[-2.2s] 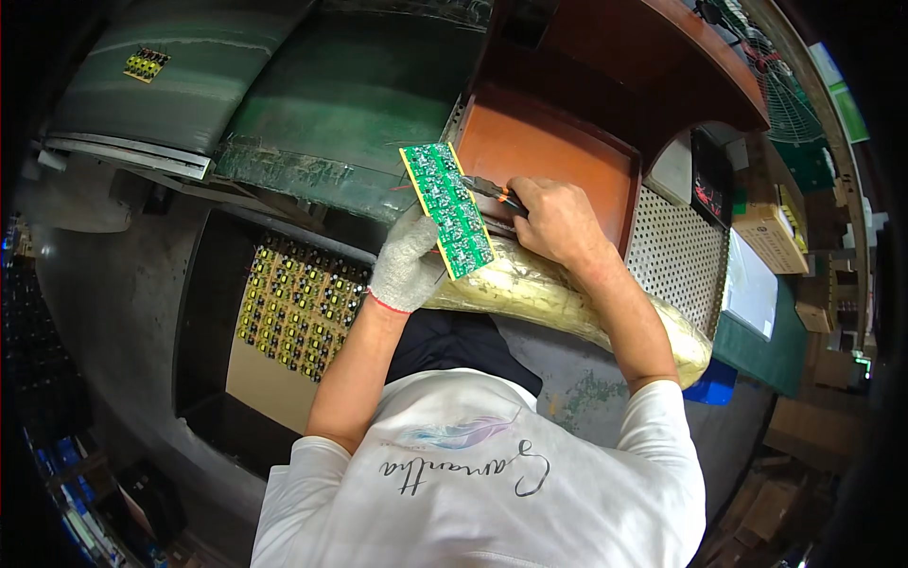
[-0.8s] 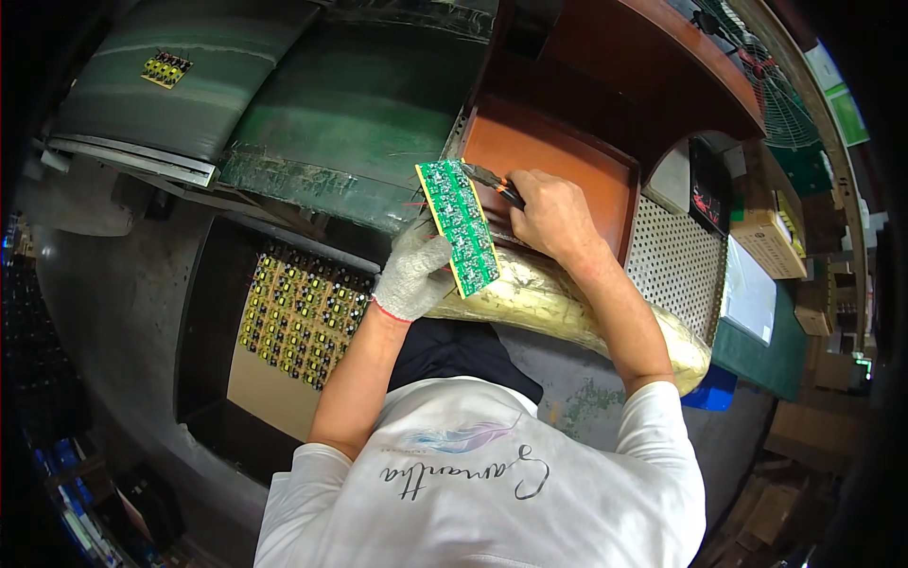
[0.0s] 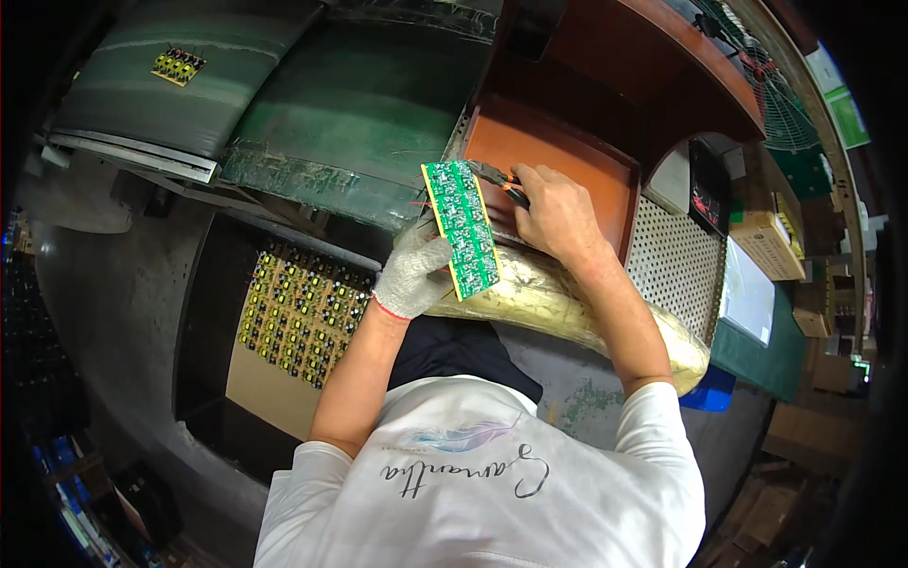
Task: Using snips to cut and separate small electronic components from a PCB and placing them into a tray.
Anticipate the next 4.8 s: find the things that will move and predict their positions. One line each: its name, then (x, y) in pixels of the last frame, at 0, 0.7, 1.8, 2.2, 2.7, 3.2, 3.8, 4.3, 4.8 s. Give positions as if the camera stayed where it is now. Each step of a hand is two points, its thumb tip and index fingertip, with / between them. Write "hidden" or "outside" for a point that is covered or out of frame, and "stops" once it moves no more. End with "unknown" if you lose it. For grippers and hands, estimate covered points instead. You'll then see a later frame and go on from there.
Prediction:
snips with black and orange handles: (506, 185) (510, 181) (526, 163) (531, 158) (539, 142) (533, 136) (528, 136) (526, 136) (533, 218)
green circuit board with yellow components: (461, 229) (461, 231) (316, 413) (326, 416) (324, 421) (324, 421) (324, 421) (324, 421) hidden
green circuit board with yellow components: (177, 65) (177, 65) (177, 65) (177, 65) (177, 65) (216, 26) (276, 1) outside (472, 222)
left hand: (449, 238)/(472, 211) (448, 241)/(473, 210) (323, 427)/(305, 394) (333, 428)/(313, 400) (227, 168)/(228, 159) (246, 69)/(202, 79) (271, 62)/(247, 39) (294, 83)/(327, 73) (433, 228)/(448, 189)
right hand: (526, 202)/(524, 174) (526, 197)/(523, 166) (525, 177)/(530, 164) (525, 171)/(531, 161) (529, 145)/(517, 141) (518, 148)/(506, 146) (512, 149)/(500, 146) (511, 154)/(499, 150) (538, 227)/(534, 208)

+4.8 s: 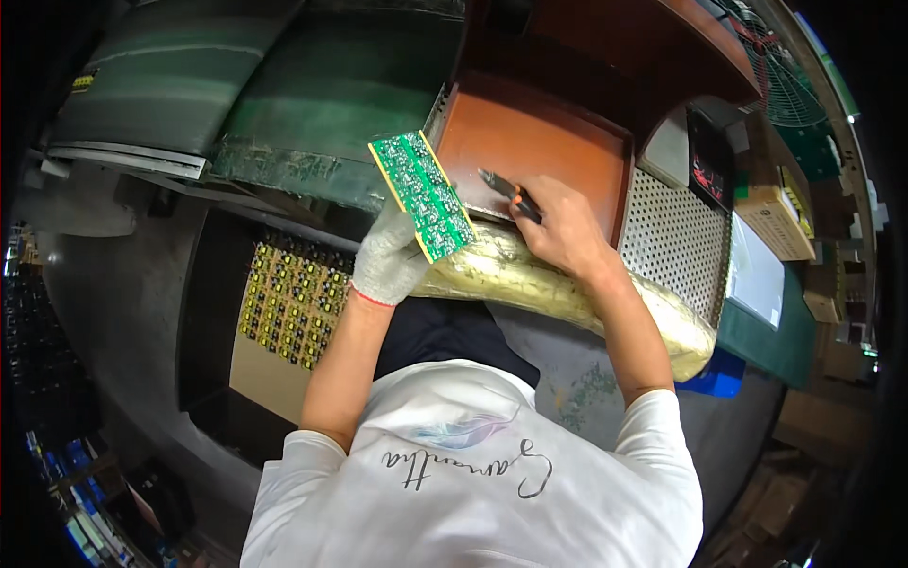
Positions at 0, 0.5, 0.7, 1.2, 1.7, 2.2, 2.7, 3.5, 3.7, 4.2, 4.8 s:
snips with black and orange handles: (516, 196) (509, 235) (510, 233) (506, 235) (506, 228) (498, 210) (495, 213) (488, 188) (490, 187) (488, 189) (489, 171)
left hand: (408, 210)/(426, 170) (414, 215)/(431, 178) (410, 212)/(434, 182) (417, 219)/(432, 179) (420, 217)/(429, 177) (422, 217)/(431, 182) (422, 217)/(434, 183) (416, 221)/(440, 182) (423, 222)/(444, 182) stops
right hand: (522, 205)/(517, 185) (529, 254)/(522, 232) (532, 253)/(524, 229) (530, 255)/(530, 240) (527, 244)/(515, 215) (522, 227)/(514, 205) (520, 229)/(511, 204) (509, 204)/(501, 180) (512, 206)/(506, 185) (507, 209)/(503, 189) (506, 196)/(498, 168)

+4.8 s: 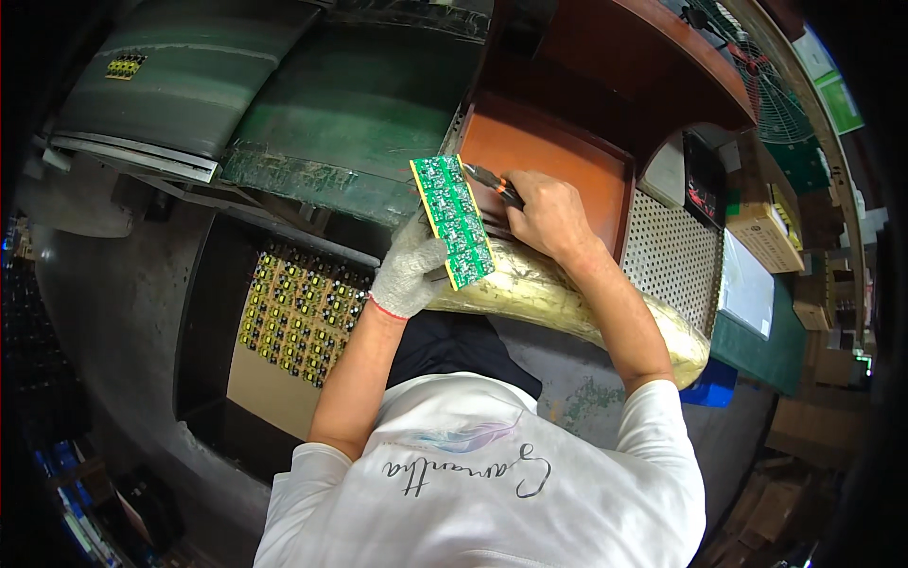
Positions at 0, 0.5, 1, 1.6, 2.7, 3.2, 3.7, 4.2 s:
snips with black and orange handles: (501, 186) (496, 181) (500, 178) (501, 175) (526, 158) (525, 157) (522, 164) (530, 160)
green circuit board with yellow components: (453, 222) (455, 222) (455, 222) (453, 224) (299, 405) stops
left hand: (447, 238)/(461, 197) (456, 243)/(461, 199) (454, 246)/(464, 203) (447, 248)/(462, 201) (302, 420)/(291, 394) (309, 417)/(300, 394) (313, 408)/(306, 389) (307, 410)/(308, 393)
right hand: (516, 210)/(510, 183) (513, 201)/(514, 186) (515, 195)/(517, 177) (521, 193)/(512, 167) (522, 169)/(527, 154) (522, 169)/(529, 158) stops

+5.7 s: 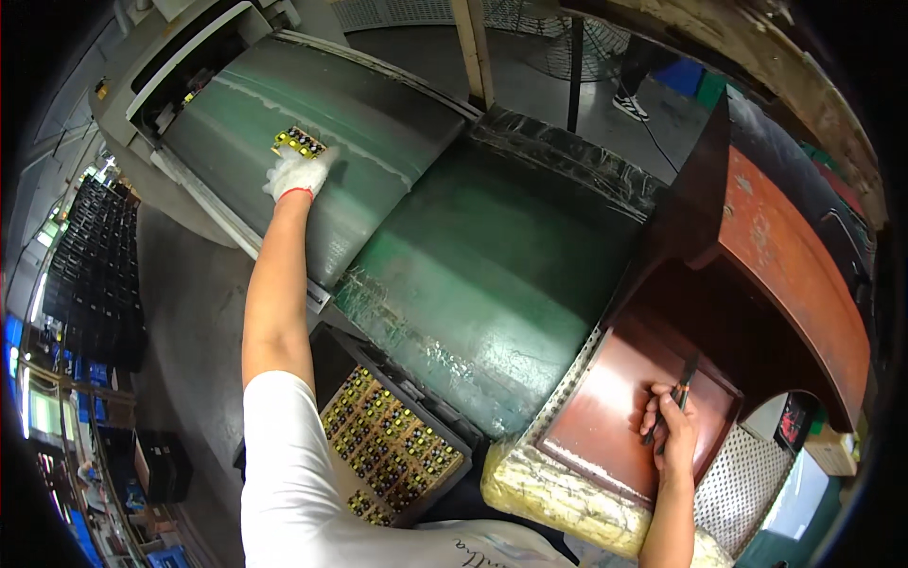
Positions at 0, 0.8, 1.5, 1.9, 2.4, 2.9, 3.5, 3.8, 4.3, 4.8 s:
snips with black and orange handles: (681, 388) (676, 386) (639, 439) (609, 478) (604, 480) (603, 482) (603, 481) (603, 480) (604, 468) (599, 461)
green circuit board with yellow components: (299, 145) (418, 183) (542, 496) stops
left hand: (333, 155)/(290, 149) (424, 188)/(413, 167) (513, 442)/(553, 423) (515, 440)/(556, 423) (518, 436)/(557, 421) (524, 446)/(557, 425) (527, 447)/(557, 428) (519, 437)/(554, 421) (514, 442)/(556, 427) (529, 450)/(554, 424)
right hand: (667, 393)/(655, 389) (661, 392)/(651, 388) (629, 444)/(637, 435) (610, 492)/(620, 480) (609, 497)/(618, 486) (607, 500)/(619, 491) (612, 498)/(620, 486) (613, 495)/(618, 474) (608, 485)/(613, 468) (608, 479)/(612, 463)

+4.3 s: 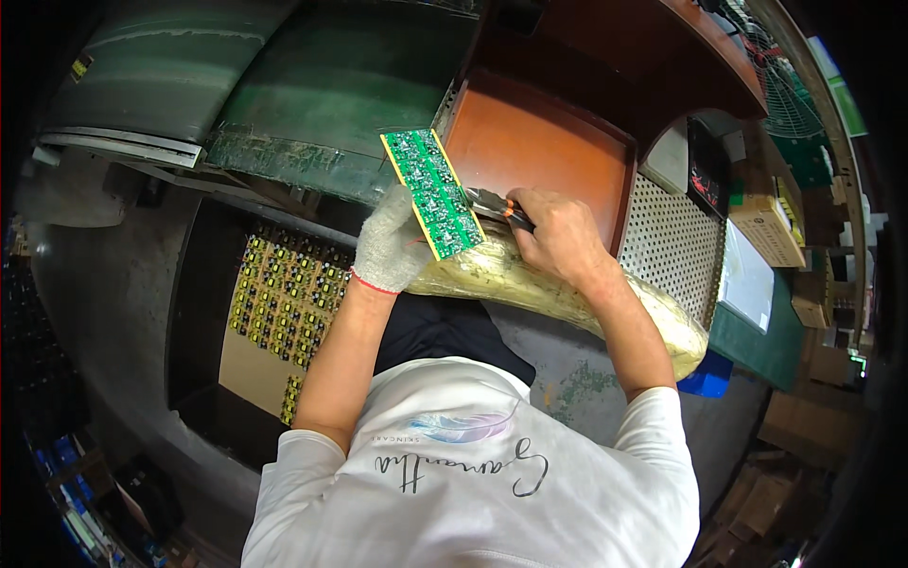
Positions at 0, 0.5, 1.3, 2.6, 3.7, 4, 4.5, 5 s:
snips with black and orange handles: (508, 209) (500, 205) (500, 200) (491, 181) (485, 158) (485, 160) (493, 152) (511, 162)
green circuit board with yellow components: (433, 193) (434, 192) (434, 194) (438, 197) (438, 201) (439, 200) (438, 204) (316, 235)
left hand: (394, 182)/(436, 166) (412, 184)/(433, 163) (413, 185)/(436, 167) (422, 193)/(446, 165) (424, 199)/(444, 165) (424, 197)/(444, 165) (420, 199)/(447, 167) (303, 239)/(346, 196)
right hand: (522, 228)/(518, 207) (518, 222)/(515, 205) (521, 213)/(518, 195) (510, 202)/(509, 186) (503, 176)/(509, 165) (504, 186)/(502, 163) (514, 171)/(506, 141) (512, 167)/(507, 153)

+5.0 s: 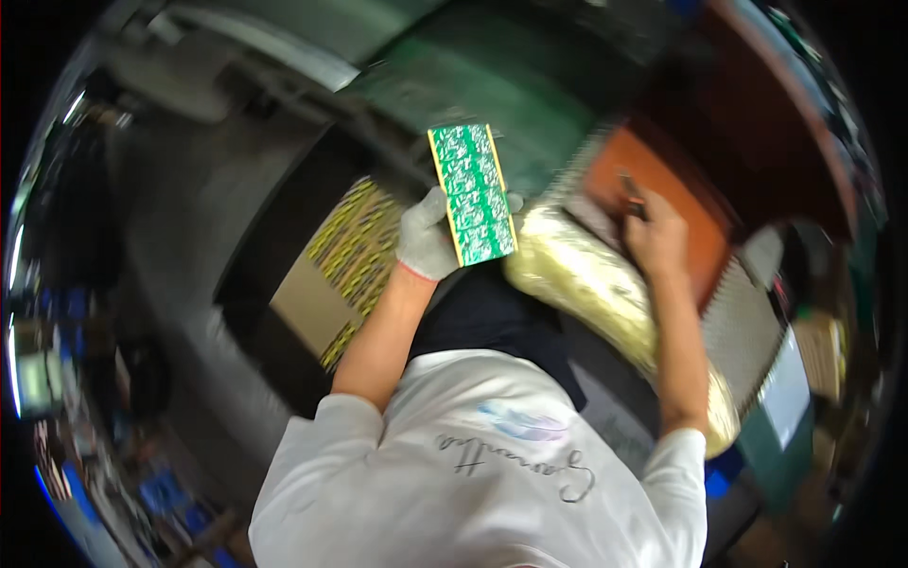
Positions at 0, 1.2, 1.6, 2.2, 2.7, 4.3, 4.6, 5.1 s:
snips with black and orange handles: (634, 200) (628, 181) (670, 175) (680, 180) (685, 190) (646, 240) (630, 263) (624, 265)
green circuit board with yellow components: (472, 193) (326, 326) stops
green circuit board with yellow components: outside outside outside outside outside (645, 199) (642, 211) (633, 206)
left hand: (444, 194)/(492, 172) (326, 336)/(324, 313) (318, 300)/(311, 279) (267, 76)/(260, 66) outside (537, 189)/(585, 187) (545, 191)/(585, 188) (544, 193)/(583, 190)
right hand: (633, 205)/(633, 190) (624, 191)/(629, 185) (656, 176)/(649, 167) (673, 176)/(660, 179) (678, 186)/(663, 188) (642, 246)/(646, 235) (638, 280)/(639, 261) (634, 287)/(641, 275)

